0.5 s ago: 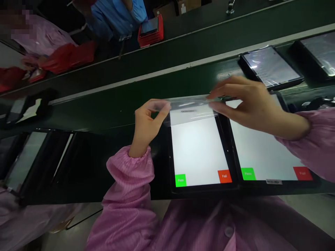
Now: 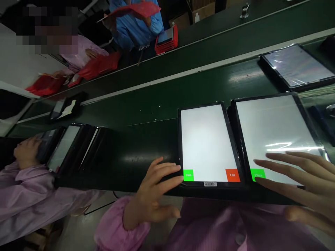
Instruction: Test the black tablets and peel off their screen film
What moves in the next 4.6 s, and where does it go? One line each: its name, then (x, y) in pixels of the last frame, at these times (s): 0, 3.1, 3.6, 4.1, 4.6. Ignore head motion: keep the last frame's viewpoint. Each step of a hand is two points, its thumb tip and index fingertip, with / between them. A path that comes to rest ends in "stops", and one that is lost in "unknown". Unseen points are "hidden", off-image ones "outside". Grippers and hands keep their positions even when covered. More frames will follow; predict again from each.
left hand: (181, 214)/(184, 176) (181, 98)/(189, 103) (181, 165)/(175, 150) (175, 138)/(177, 129) (181, 127)/(184, 123)

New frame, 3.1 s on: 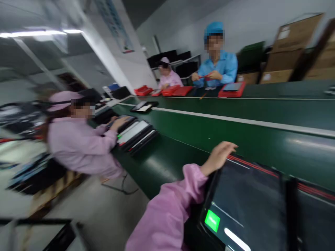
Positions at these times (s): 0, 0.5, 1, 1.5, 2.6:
black tablet: (249, 206) (240, 209) stops
left hand: (232, 145)/(237, 152) (205, 206)/(204, 186) (213, 176)/(217, 168) (222, 169)/(225, 166) (233, 172)/(233, 163)

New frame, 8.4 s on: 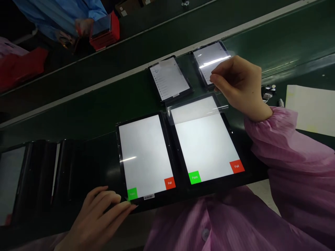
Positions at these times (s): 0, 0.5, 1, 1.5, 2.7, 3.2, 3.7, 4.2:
clear screen film: (196, 94) (197, 102) (204, 142) hidden hidden hidden hidden hidden
clear screen film: (146, 158) (145, 160) (134, 117) (107, 120) (145, 222) (143, 151) (149, 159) hidden
left hand: (125, 203)/(128, 208) (120, 212)/(134, 210) (73, 101)/(74, 108) (19, 123)/(22, 125) outside (141, 181)/(143, 169) (117, 217)/(125, 200) (122, 197)/(125, 181)
right hand: (205, 77)/(215, 80) (220, 108)/(223, 108) (182, 164)/(185, 148) (164, 110)/(169, 102) unknown

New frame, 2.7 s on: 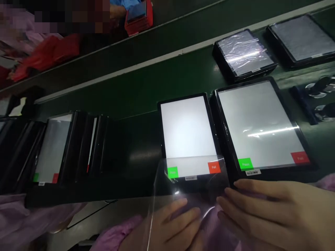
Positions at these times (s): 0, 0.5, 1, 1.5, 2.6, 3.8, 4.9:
black tablet: (189, 137) (189, 137) (189, 137) (189, 137) (189, 140) (190, 145) (191, 146)
black tablet: (260, 127) (260, 127) (260, 127) (260, 127) (258, 136) (257, 140) (257, 136)
clear screen film: (186, 202) (185, 132) (190, 140) hidden hidden hidden hidden
left hand: (197, 235)/(202, 235) (192, 157)/(191, 147) (159, 191)/(169, 176) (163, 173)/(171, 157) (151, 99)/(167, 106) (152, 98)/(168, 108) (167, 171)/(159, 155)

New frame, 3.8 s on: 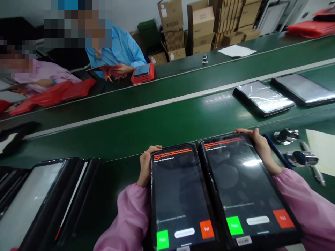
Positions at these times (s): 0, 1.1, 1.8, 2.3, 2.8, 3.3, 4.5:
left hand: (146, 150)/(161, 152) (156, 230)/(148, 208) (156, 217)/(150, 193) (158, 181)/(163, 172) (160, 167)/(163, 160) (154, 172)/(159, 161) (182, 178)/(183, 163)
right hand: (252, 127)/(235, 132) outside/(238, 235) (242, 184)/(228, 174) (222, 163)/(214, 156) (217, 153)/(211, 152) (227, 151)/(219, 146) (244, 150)/(235, 131)

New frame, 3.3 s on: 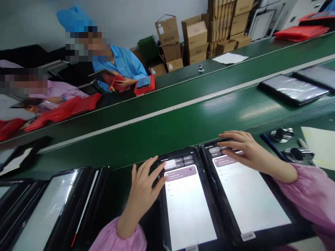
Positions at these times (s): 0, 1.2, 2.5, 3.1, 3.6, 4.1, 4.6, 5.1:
black tablet: (187, 201) (187, 201) hidden (214, 119) stops
black tablet: (247, 188) (246, 187) (210, 113) (217, 119) stops
clear screen film: hidden hidden hidden (239, 177) (239, 177) (224, 138) (225, 144) (220, 133)
left hand: (160, 177)/(164, 166) (186, 181)/(187, 167) unknown
right hand: (226, 152)/(219, 149) (243, 151)/(232, 134) (213, 104)/(211, 109) (233, 148)/(224, 138) (250, 227)/(237, 226) (278, 217)/(280, 186) (273, 211)/(274, 187) (255, 225)/(240, 205)

